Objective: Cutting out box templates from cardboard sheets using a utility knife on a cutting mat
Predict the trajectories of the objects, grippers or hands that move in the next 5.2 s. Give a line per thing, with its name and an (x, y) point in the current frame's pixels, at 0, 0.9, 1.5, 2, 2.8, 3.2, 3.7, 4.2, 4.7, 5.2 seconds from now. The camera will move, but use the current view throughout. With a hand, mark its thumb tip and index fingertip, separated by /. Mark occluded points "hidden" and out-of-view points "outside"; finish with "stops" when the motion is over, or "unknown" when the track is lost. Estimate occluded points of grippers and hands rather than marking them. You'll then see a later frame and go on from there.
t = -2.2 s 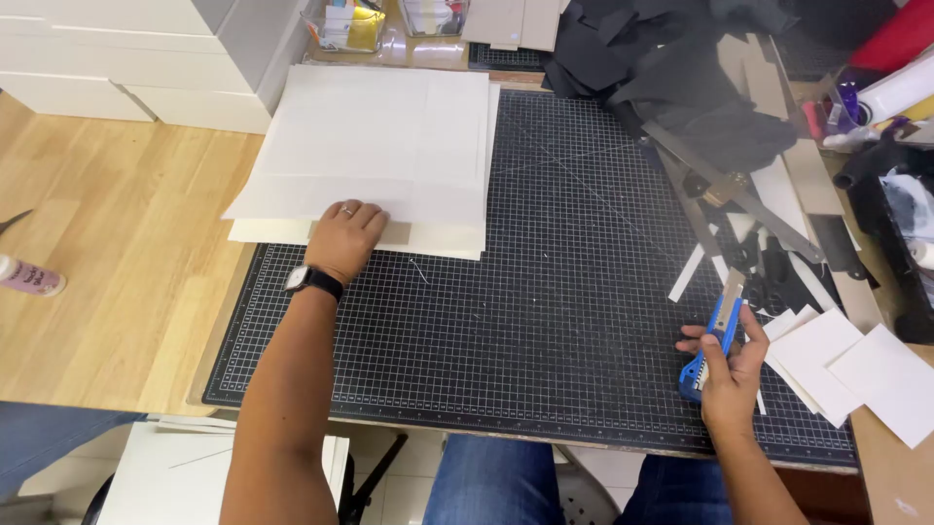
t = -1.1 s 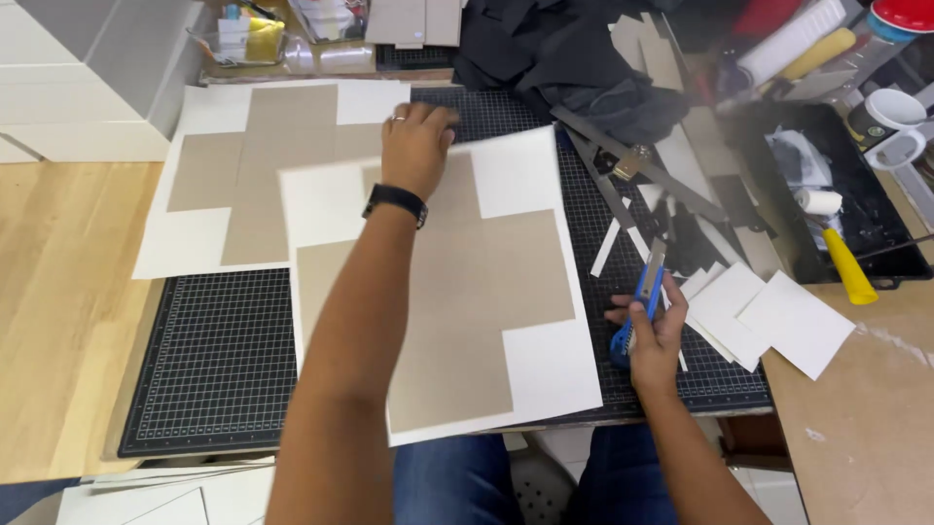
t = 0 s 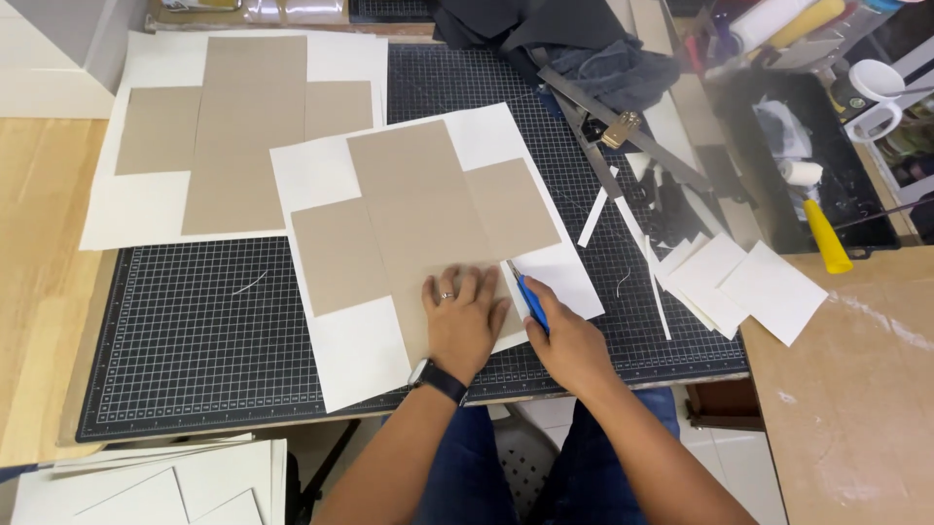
blue utility knife: (531, 302) (531, 302) (532, 299) (531, 300) (519, 299) (516, 300) (539, 356) (560, 394) (585, 370) (494, 343)
white sheet with cross-shaped cardboard template: (426, 241) (427, 243) (425, 241) (424, 238) (426, 240) (422, 240) (422, 237) (422, 240) (448, 238) (460, 235)
left hand: (508, 304)/(495, 271) (495, 292)/(486, 267) (491, 293)/(495, 271) (485, 291)/(492, 271) (487, 290)/(490, 272) (493, 290)/(489, 268) (494, 289)/(487, 269) (477, 290)/(481, 277) (504, 350)/(502, 324) (446, 310)/(439, 285)
right hand: (528, 321)/(526, 281) (527, 323)/(528, 283) (531, 321)/(530, 283) (528, 321)/(528, 284) (522, 323)/(518, 287) (524, 327)/(517, 294) (543, 385)/(539, 343) (560, 423)/(556, 371) (576, 394)/(584, 344) (495, 357)/(488, 315)

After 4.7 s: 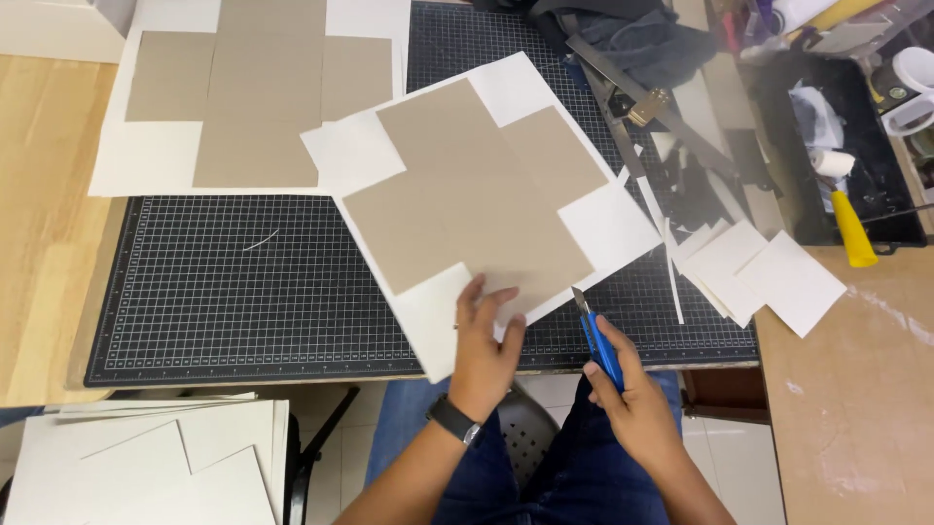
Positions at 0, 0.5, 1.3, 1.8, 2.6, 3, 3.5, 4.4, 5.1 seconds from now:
blue utility knife: (600, 344) (509, 311) (493, 288) (511, 314) (545, 363) (597, 342) (619, 273) (544, 286) (538, 285)
white sheet with cross-shaped cardboard template: (470, 201) (479, 201) (478, 199) (479, 196) (479, 196) (481, 200) (459, 239) (445, 213) (445, 209)
left hand: (519, 319)/(518, 293) (460, 277)/(455, 251) (461, 276)/(453, 251) (461, 276)/(453, 250) (458, 274)/(453, 249) (426, 217)/(405, 190) (411, 304)/(387, 269) (518, 300)/(508, 270) (519, 300)/(509, 271)
right hand: (590, 367)/(600, 319) (509, 326)/(504, 284) (507, 321)/(498, 285) (526, 350)/(516, 311) (563, 409)/(552, 360) (594, 361)/(602, 313) (617, 272)/(647, 246) (544, 308)/(544, 267) (542, 306)/(541, 271)

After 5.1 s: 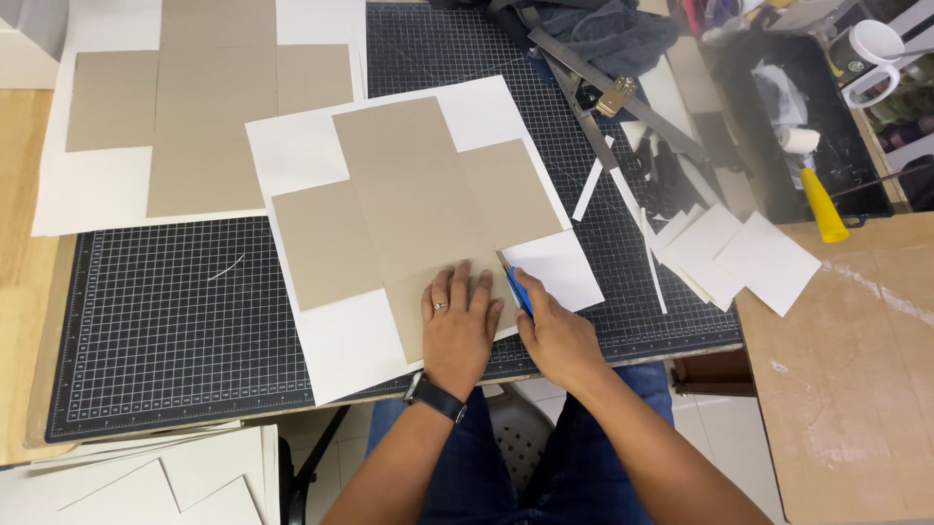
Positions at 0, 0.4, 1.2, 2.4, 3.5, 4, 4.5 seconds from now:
blue utility knife: (518, 289) (524, 307) (567, 377) (547, 202) (563, 259) (580, 318) (623, 275)
white sheet with cross-shaped cardboard template: (416, 219) (414, 218) (418, 220) (404, 246) (402, 244) (403, 242) (413, 243)
white square paper offcut: hidden hidden (562, 289) (648, 255) stops
left hand: (500, 304)/(487, 276) (501, 303)/(485, 275) (499, 299)/(486, 273) (522, 220)/(516, 195) (525, 219)/(516, 195) (526, 214)/(516, 190) (453, 318)/(441, 293)
right hand: (523, 310)/(520, 274) (532, 336)/(526, 300) (572, 407)/(561, 354) (547, 219)/(545, 188) (568, 286)/(561, 256) (581, 343)/(580, 301) (618, 298)/(617, 258)

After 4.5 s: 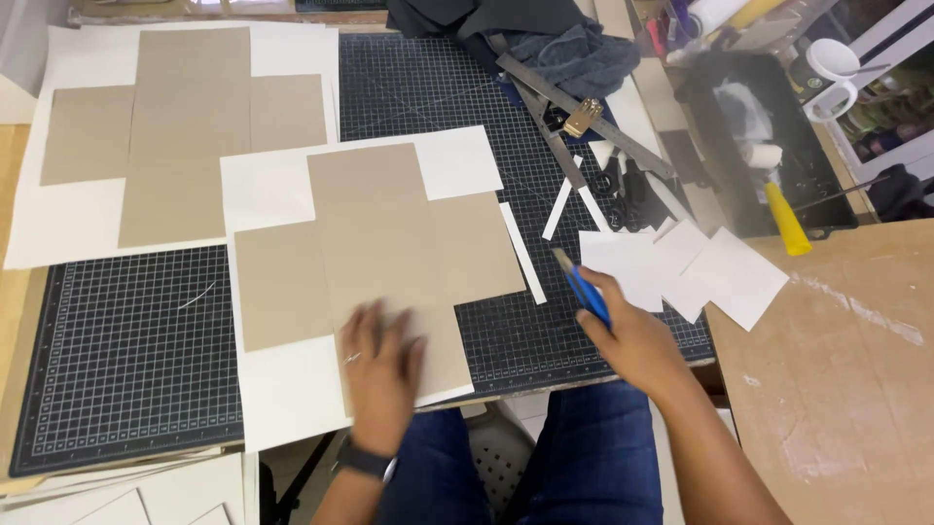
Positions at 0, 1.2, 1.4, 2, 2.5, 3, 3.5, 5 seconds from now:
blue utility knife: (587, 293) (461, 339) (458, 338) (456, 337) (484, 362) (510, 391) (565, 354) (506, 338)
white sheet with cross-shaped cardboard template: (379, 265) (422, 233) (422, 233) (422, 232) (419, 232) (423, 231) (431, 230) (406, 260)
left hand: (421, 339)/(408, 315) (417, 308)/(412, 281) (417, 309)/(412, 282) (416, 310)/(411, 283) (413, 310)/(408, 282) (415, 311)/(411, 281) (368, 249)/(346, 227) (478, 344)/(470, 312)
right hand: (582, 315)/(581, 275) (465, 361)/(455, 318) (463, 361)/(455, 319) (472, 366)/(462, 329) (501, 401)/(489, 355) (529, 436)/(515, 385) (557, 354)/(574, 318) (506, 362)/(506, 319)

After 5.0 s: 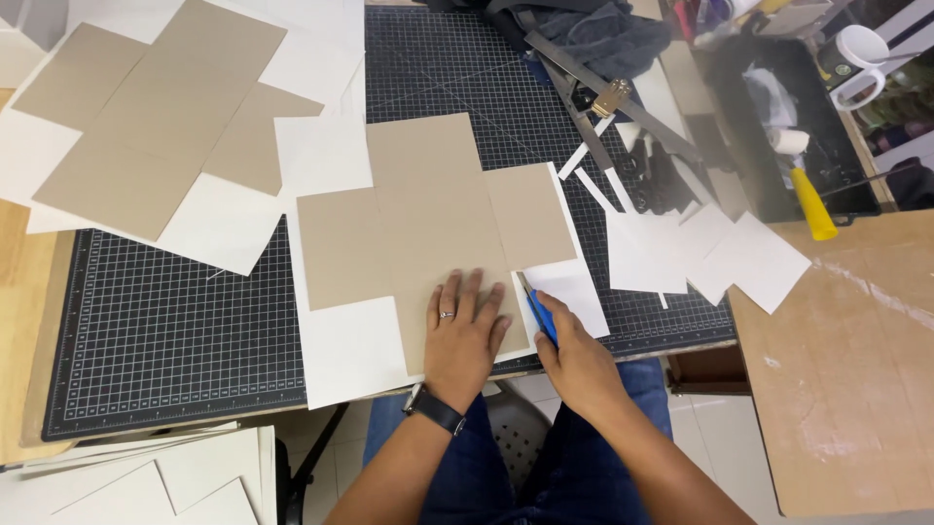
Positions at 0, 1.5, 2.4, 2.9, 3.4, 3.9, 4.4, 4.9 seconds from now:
blue utility knife: (540, 312) (547, 385) (586, 371) (700, 308) (574, 187) (568, 185) stops
white square paper offcut: hidden (560, 304) (567, 305) (664, 238) stops
left hand: (509, 318)/(501, 287) (509, 314)/(501, 286) (510, 314)/(502, 285) (533, 263)/(533, 240) (548, 211)/(539, 189) stops
right hand: (540, 335)/(539, 293) (547, 420)/(550, 371) (588, 399)/(584, 348) (693, 325)/(701, 288) (572, 206)/(573, 176) (569, 205)/(566, 178) stops

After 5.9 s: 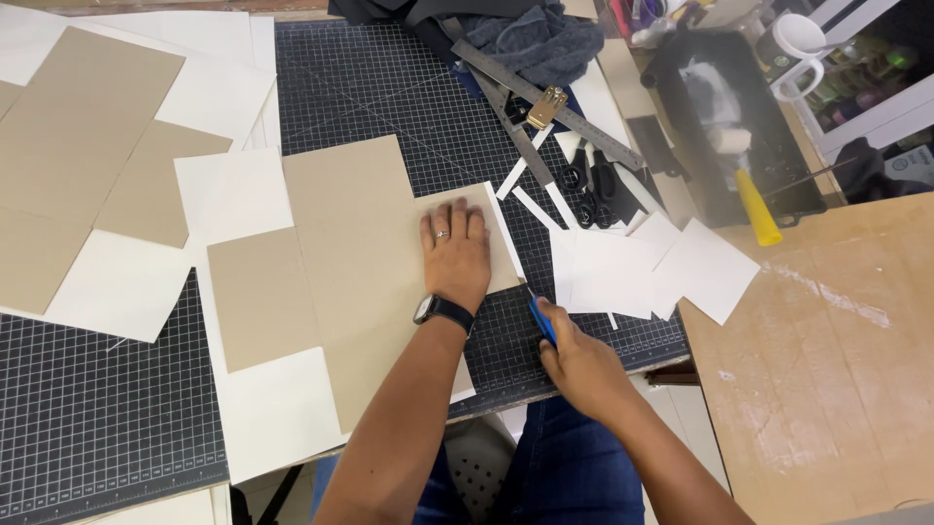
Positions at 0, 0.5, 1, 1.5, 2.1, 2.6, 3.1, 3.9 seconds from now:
blue utility knife: (541, 318) (549, 305) (520, 256) (531, 288) (544, 327) (541, 264) (516, 227) (512, 242)
right hand: (546, 345)/(540, 313) (552, 332)/(547, 296) (525, 283)/(521, 252) (539, 318)/(532, 288) (548, 355)/(541, 320) (539, 294)/(536, 260) (514, 252)/(515, 219) (517, 265)/(512, 236)

